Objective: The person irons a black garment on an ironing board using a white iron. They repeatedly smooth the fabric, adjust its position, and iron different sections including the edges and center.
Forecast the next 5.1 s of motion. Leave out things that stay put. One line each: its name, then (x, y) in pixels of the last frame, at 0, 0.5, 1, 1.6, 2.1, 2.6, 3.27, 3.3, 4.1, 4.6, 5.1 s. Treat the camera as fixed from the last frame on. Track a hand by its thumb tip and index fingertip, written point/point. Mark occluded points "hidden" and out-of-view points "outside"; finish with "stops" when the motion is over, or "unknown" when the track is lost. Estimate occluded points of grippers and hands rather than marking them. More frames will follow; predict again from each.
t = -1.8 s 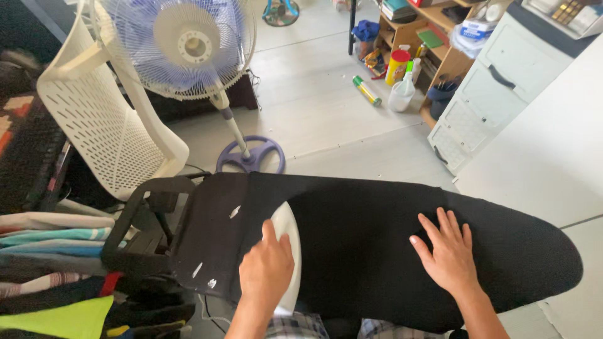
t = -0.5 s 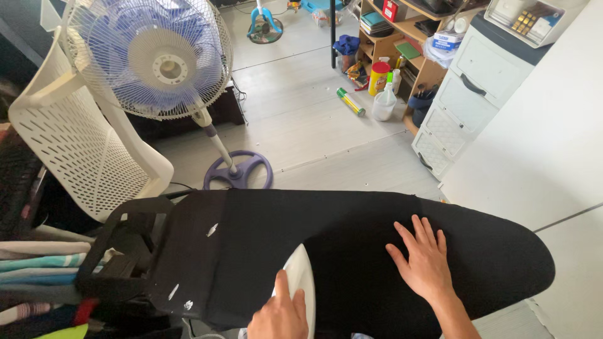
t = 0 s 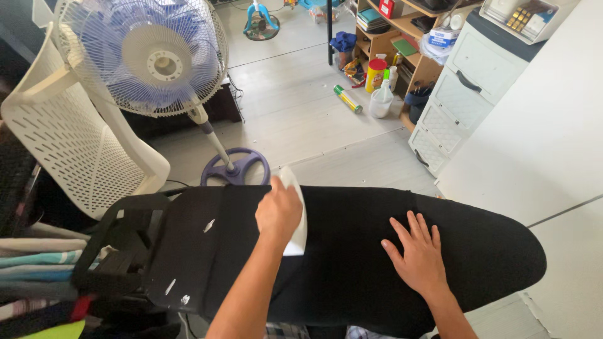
white iron: (289, 213) (306, 239) (327, 284) (326, 194) (347, 301) (359, 246) (374, 237) (374, 247) (398, 231) (409, 255) (393, 315)
left hand: (292, 187)/(279, 186) (312, 215)/(297, 209) (336, 263)/(315, 247) (329, 169)/(315, 167) (359, 289)/(340, 266) (371, 228)/(350, 216) (386, 214)/(370, 210) (387, 226)/(370, 221) (413, 213)/(392, 203) (427, 243)/(405, 226) (422, 320)/(410, 282)
right hand: (384, 242)/(394, 220) (386, 246)/(397, 222) (389, 245)/(398, 222) (389, 245)/(397, 223) (397, 247)/(400, 227) (397, 244)/(400, 224) (403, 241)/(405, 220) (405, 242)/(407, 220) (429, 237)/(436, 215) (442, 238)/(442, 215) (448, 233)/(451, 212)

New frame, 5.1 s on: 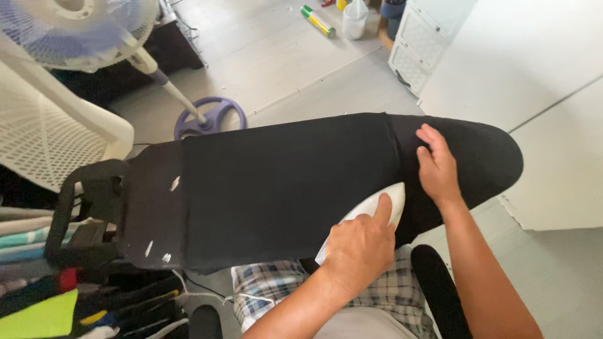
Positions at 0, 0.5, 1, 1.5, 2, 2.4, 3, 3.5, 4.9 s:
white iron: (364, 229) (244, 239) (190, 209) (187, 160) (219, 243) (230, 170) (259, 219) (307, 156) (373, 231)
left hand: (391, 229)/(380, 196) (254, 235)/(237, 209) (189, 189)/(169, 176) (183, 137)/(169, 129) (223, 233)/(201, 210) (227, 146)/(211, 136) (266, 196)/(250, 174) (316, 133)/(300, 120) (398, 236)/(392, 202)
right hand: (422, 146)/(426, 124) (305, 185)/(315, 155) (293, 193)/(305, 161) (293, 191)/(306, 160) (292, 195)/(305, 161) (292, 192)/(309, 165) (374, 162)/(384, 165) (384, 161)/(393, 161) (446, 133)/(427, 119)

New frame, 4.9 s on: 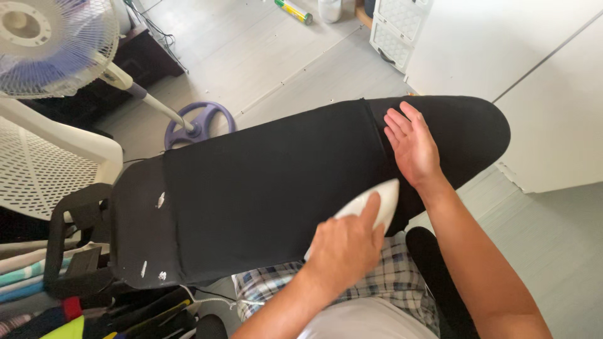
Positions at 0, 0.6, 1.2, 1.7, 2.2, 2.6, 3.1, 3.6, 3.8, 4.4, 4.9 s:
white iron: (356, 226) (335, 184) (236, 156) (178, 237) (183, 268) (178, 175) (197, 228) (226, 237) (224, 188) (247, 202) (276, 221)
left hand: (381, 228)/(372, 194) (353, 169)/(337, 145) (234, 130)/(221, 123) (177, 217)/(157, 203) (185, 254)/(162, 236) (169, 150)/(159, 149) (199, 206)/(180, 190) (229, 222)/(207, 205) (224, 165)/(208, 160) (249, 178)/(233, 170) (280, 201)/(258, 184)
right hand: (420, 117)/(402, 104) (382, 158)/(384, 134) (380, 163)/(366, 141) (288, 183)/(292, 157) (242, 210)/(246, 176) (241, 207)/(248, 175) (245, 204)/(251, 174) (327, 168)/(338, 139) (327, 168)/(337, 139) (337, 157)/(342, 132) (342, 154)/(348, 127)

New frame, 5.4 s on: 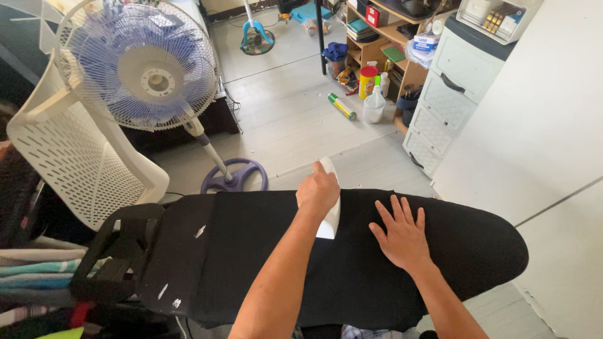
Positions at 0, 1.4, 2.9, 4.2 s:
white iron: (326, 199) (382, 263) (225, 223) (222, 203)
left hand: (331, 176)/(320, 173) (398, 249)/(383, 227) (229, 203)/(218, 190) (223, 180)/(212, 176)
right hand: (372, 225)/(379, 201) (433, 201)/(432, 186) (399, 225)/(408, 193) (274, 253)/(284, 224)

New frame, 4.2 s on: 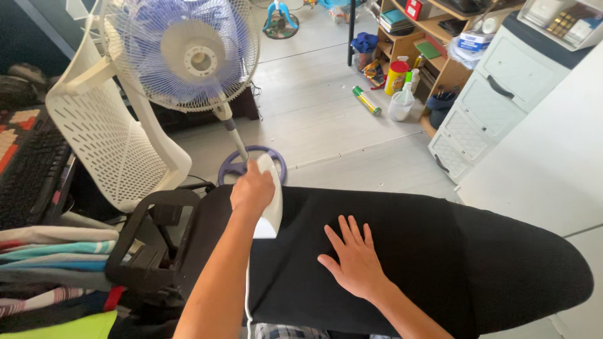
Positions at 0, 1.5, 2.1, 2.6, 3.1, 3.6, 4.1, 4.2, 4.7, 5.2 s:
white iron: (265, 198) (329, 246) (354, 252) (365, 227) (404, 294) (429, 213) (432, 249) (427, 227) (446, 285) (446, 288)
left hand: (269, 173)/(255, 167) (339, 225)/(319, 210) (362, 231)/(341, 215) (376, 201)/(359, 195) (421, 275)/(395, 249) (450, 195)/(434, 179) (453, 242)/(449, 214) (451, 219)/(445, 193) (466, 287)/(471, 257) (468, 294)/(465, 260)
right hand: (321, 256)/(331, 225) (424, 231)/(437, 205) (434, 215)/(446, 197) (434, 215)/(444, 196) (451, 210)/(460, 200) (476, 204)/(472, 194) (496, 203)/(491, 191) (497, 203)/(492, 192) (501, 202)/(499, 191) (477, 322)/(496, 324)

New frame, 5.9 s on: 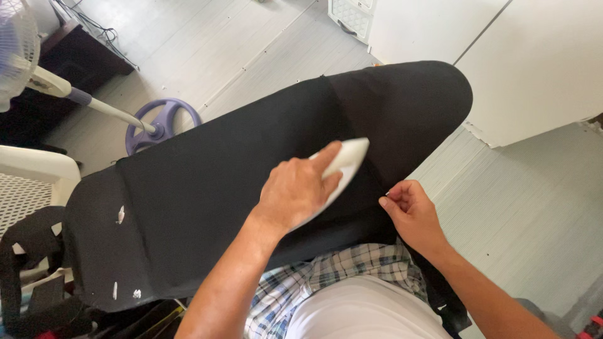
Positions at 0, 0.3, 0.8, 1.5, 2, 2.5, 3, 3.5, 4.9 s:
white iron: (318, 182) (330, 190) (293, 108) (325, 198) (266, 127) (127, 211) (138, 301) (133, 201) (151, 179)
left hand: (340, 174)/(336, 142) (345, 190)/(350, 160) (310, 90)/(303, 66) (344, 201)/(351, 171) (269, 104)/(258, 88) (120, 187)/(99, 177) (138, 278)/(113, 263) (124, 176)/(104, 168) (143, 151)/(121, 143)
right hand: (382, 200)/(390, 196) (385, 201)/(392, 198) (387, 202)/(395, 200) (390, 203)/(399, 199) (394, 197)/(402, 193) (318, 193)/(315, 168) (196, 207)/(193, 169) (199, 206)/(199, 169) (304, 106)/(318, 86)

